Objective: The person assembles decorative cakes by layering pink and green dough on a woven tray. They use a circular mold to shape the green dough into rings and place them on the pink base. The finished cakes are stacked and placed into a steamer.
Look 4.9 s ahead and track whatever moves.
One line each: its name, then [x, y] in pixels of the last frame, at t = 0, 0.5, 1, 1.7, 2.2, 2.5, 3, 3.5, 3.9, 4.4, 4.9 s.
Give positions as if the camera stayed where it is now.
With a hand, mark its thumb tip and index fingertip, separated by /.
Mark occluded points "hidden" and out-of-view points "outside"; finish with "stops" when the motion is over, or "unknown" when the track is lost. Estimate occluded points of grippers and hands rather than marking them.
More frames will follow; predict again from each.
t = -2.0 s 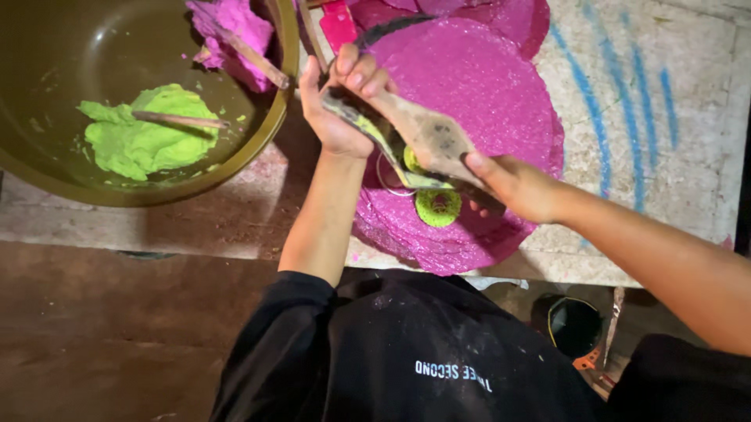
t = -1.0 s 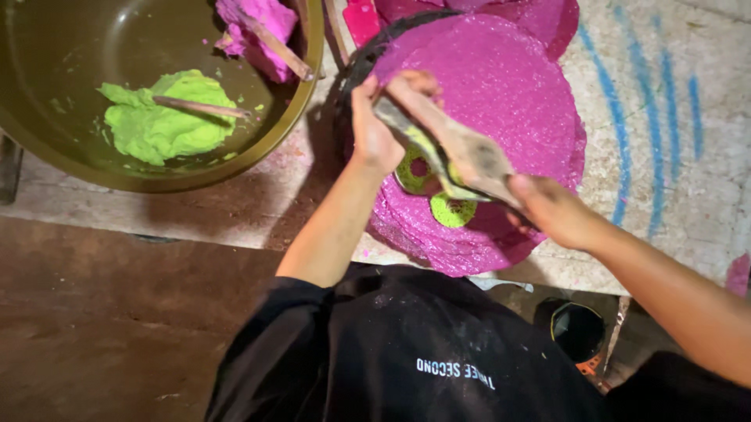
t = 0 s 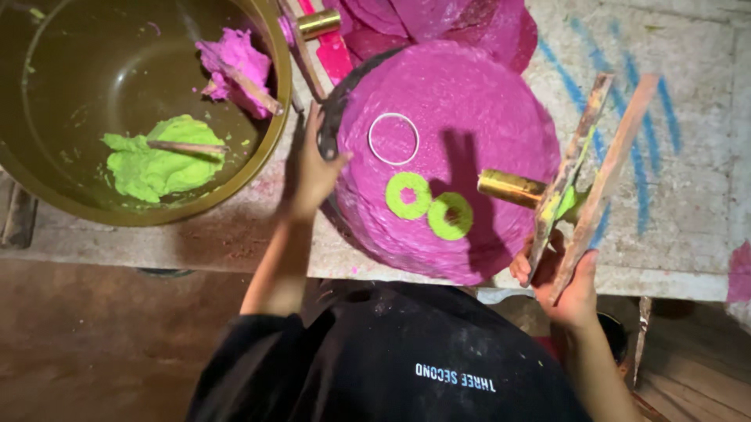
wooden dough press with brass barrel: [566, 197] [542, 188] [446, 154] [585, 183] [545, 184] [437, 172] [409, 156] [409, 140] [454, 141] [572, 178] [603, 199]
white ring mold: [393, 138] [392, 161] [399, 176] [399, 176] [399, 176] [399, 176] [399, 176] [399, 176] [399, 176] [406, 182] [427, 140]
round tray with pink plastic sheet: [439, 162] [436, 149] [436, 149] [459, 159] [432, 165] [447, 172] stops
left hand: [354, 155]/[311, 100] [380, 193]/[387, 176] [364, 92]/[383, 70] [365, 187]/[367, 171] [343, 175]/[318, 145] [339, 82]/[375, 90] [310, 93]/[334, 115] [303, 72]/[334, 97] [343, 90]/[380, 90] [397, 206]/[393, 141] [436, 175]/[434, 90]
right hand: [603, 253]/[531, 236] [582, 238]/[510, 232] [509, 165]/[485, 208] [640, 239]/[542, 228] [599, 221]/[519, 229] [492, 172]/[480, 215] [449, 156]/[461, 188] [446, 150]/[454, 166] [503, 150]/[513, 181] [607, 237]/[547, 238] [610, 259]/[561, 249]

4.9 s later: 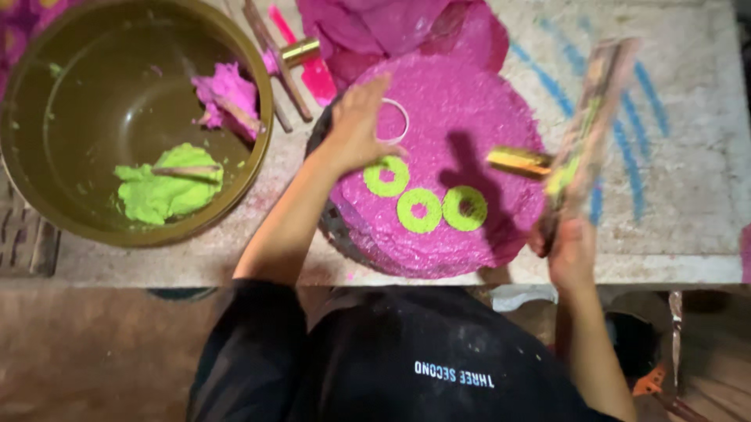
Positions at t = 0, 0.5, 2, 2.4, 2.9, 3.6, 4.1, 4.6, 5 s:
wooden dough press with brass barrel: [571, 164] [431, 353] [32, 172] [41, 182] outside [72, 172] [64, 162] outside outside
white ring mold: [386, 121] [360, 113] stops
wooden stick for green dough: [187, 171] [187, 171] [185, 138] [188, 184] [186, 168] [97, 169] [99, 177] [90, 173] [126, 147]
left hand: [409, 159]/[396, 77] [420, 353]/[449, 326] [54, 172]/[14, 150] [55, 174]/[25, 153] outside [86, 188]/[65, 145] [71, 171]/[36, 122] [15, 110]/outside [45, 113]/outside
right hand: [583, 221]/[539, 220] [501, 382]/[500, 306] [203, 143]/[203, 139] [195, 192]/[199, 192] [198, 184]/[195, 162] [62, 198]/[34, 179] [64, 196]/[37, 171] [126, 198]/[86, 156] [156, 180]/[135, 146]

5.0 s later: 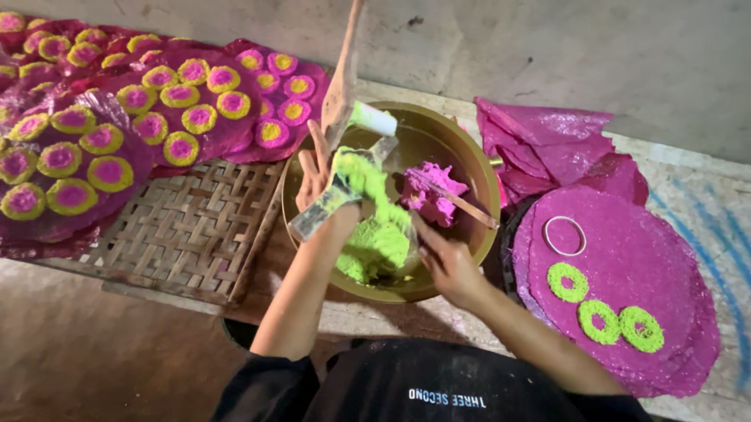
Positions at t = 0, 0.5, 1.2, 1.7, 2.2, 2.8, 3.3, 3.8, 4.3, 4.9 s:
wooden dough press with brass barrel: [346, 158] [366, 164] [392, 209] [370, 219] [369, 218] [355, 186] [333, 167] [341, 163] [423, 199] [565, 349]
wooden stick for green dough: [405, 223] [451, 230] [437, 217] [512, 225] [520, 231] [370, 193] [389, 213] [397, 217] [431, 261] [431, 261]
left hand: [366, 188]/[342, 144] [355, 187]/[338, 131] [388, 229]/[385, 192] [369, 239]/[369, 191] [356, 241]/[368, 193] [362, 194]/[349, 161] [362, 196]/[339, 160] [355, 186]/[328, 134] [406, 255]/[418, 237] [566, 369]/[570, 342]
right hand: [424, 252]/[415, 223] [473, 233]/[452, 217] [454, 228]/[439, 222] [471, 243]/[458, 226] [481, 250]/[468, 234] [418, 226]/[411, 227] [414, 244]/[401, 217] [422, 236]/[416, 220] [500, 200]/[479, 156] [619, 378]/[632, 342]

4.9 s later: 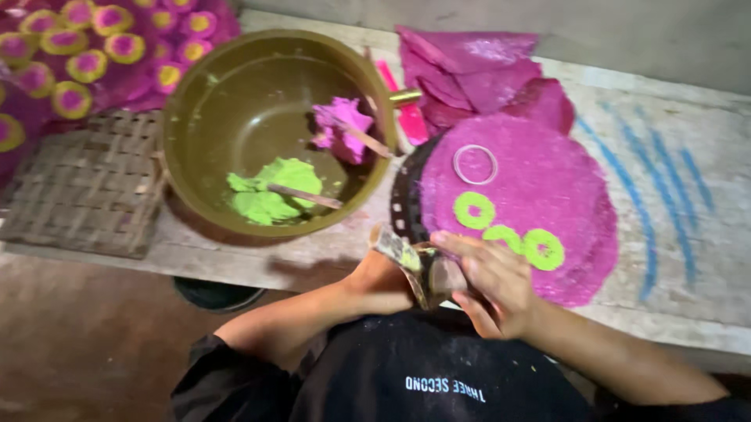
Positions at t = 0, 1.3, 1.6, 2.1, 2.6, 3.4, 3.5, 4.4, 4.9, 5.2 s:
wooden dough press with brass barrel: [422, 270] [603, 228] [591, 240] [598, 235] [522, 250] [502, 212] [507, 212] [543, 209] [640, 247] [638, 255]
white ring mold: [475, 164] [475, 164] [475, 164] [475, 223] [482, 231] [482, 231] [482, 231] [482, 231] [488, 230] [488, 230]
left hand: [437, 292]/[445, 266] [432, 218]/[417, 189] [422, 234]/[410, 217] [465, 258]/[445, 202] [476, 191]/[492, 168] [424, 157]/[444, 157] [431, 161]/[450, 160] [469, 162]/[487, 164] [482, 262]/[489, 205] [482, 262]/[488, 206]
right hand: [455, 290]/[455, 251] [599, 300]/[577, 263] [585, 307]/[584, 271] [589, 296]/[574, 258] [594, 291]/[541, 295] [548, 222]/[537, 265] [550, 222]/[549, 268] [599, 223]/[582, 251] [702, 289]/[609, 279] [696, 301]/[610, 287]

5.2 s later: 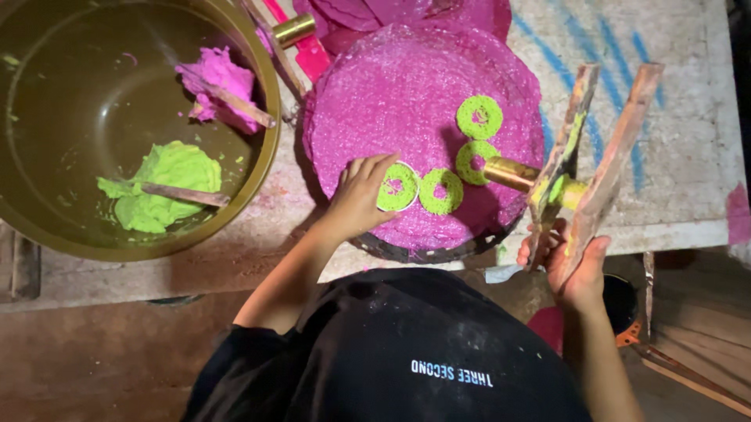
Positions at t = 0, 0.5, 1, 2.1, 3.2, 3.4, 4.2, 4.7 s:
wooden dough press with brass barrel: [561, 190] [560, 190] [564, 192] [553, 188] [522, 187] [510, 188] [385, 144] [389, 131]
white ring mold: [394, 186] [402, 183] [396, 183] [395, 177] [374, 157] [375, 173] stops
left hand: [398, 217]/[396, 153] [424, 185]/[416, 169] [407, 171]/[408, 166] [398, 207]/[389, 140] [366, 202]/[372, 179] [369, 213]/[376, 189] [273, 78]/[300, 94] [295, 68]/[314, 86]
right hand: [613, 242]/[534, 225] [610, 244]/[534, 221] [607, 245]/[533, 224] [596, 241]/[531, 222] [566, 241]/[503, 219] [558, 238]/[495, 226] [430, 149]/[436, 184] [426, 143]/[437, 153]

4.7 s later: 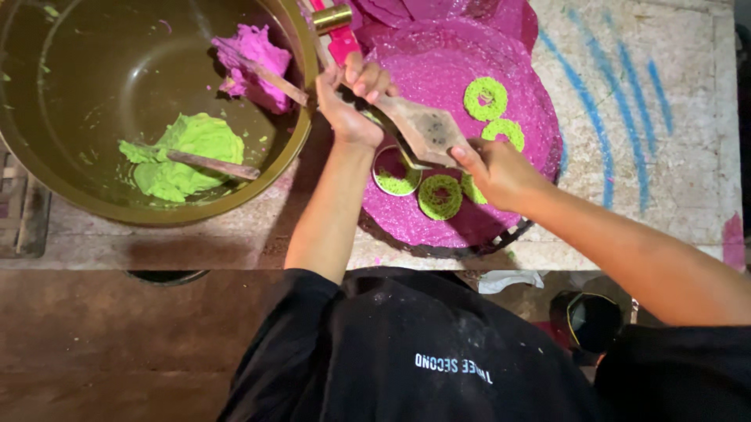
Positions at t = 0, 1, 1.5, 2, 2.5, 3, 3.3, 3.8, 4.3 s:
wooden dough press with brass barrel: [418, 134] [576, 185] [612, 230] [451, 386] [211, 334] outside [27, 138] [42, 139] outside
white ring mold: [397, 170] [402, 178] [454, 149] [431, 160] stops
wooden stick for green dough: [212, 164] [212, 164] [212, 164] [212, 164] [212, 164] [181, 161] [210, 109] [209, 132] [225, 147]
left hand: [333, 66]/[350, 84] [399, 204]/[399, 133] [447, 177]/[466, 97] [453, 370]/[481, 347] [187, 329]/[202, 315] [33, 170]/outside [55, 120]/outside [65, 119]/[14, 87] [33, 105]/outside
right hand: [454, 147]/[461, 160] [620, 231]/[550, 232] [629, 285]/[576, 269] outside/[521, 340] [332, 373]/[353, 316] [182, 171]/[178, 129] [224, 117]/[233, 115] [212, 150]/[218, 147] [219, 160]/[218, 150]

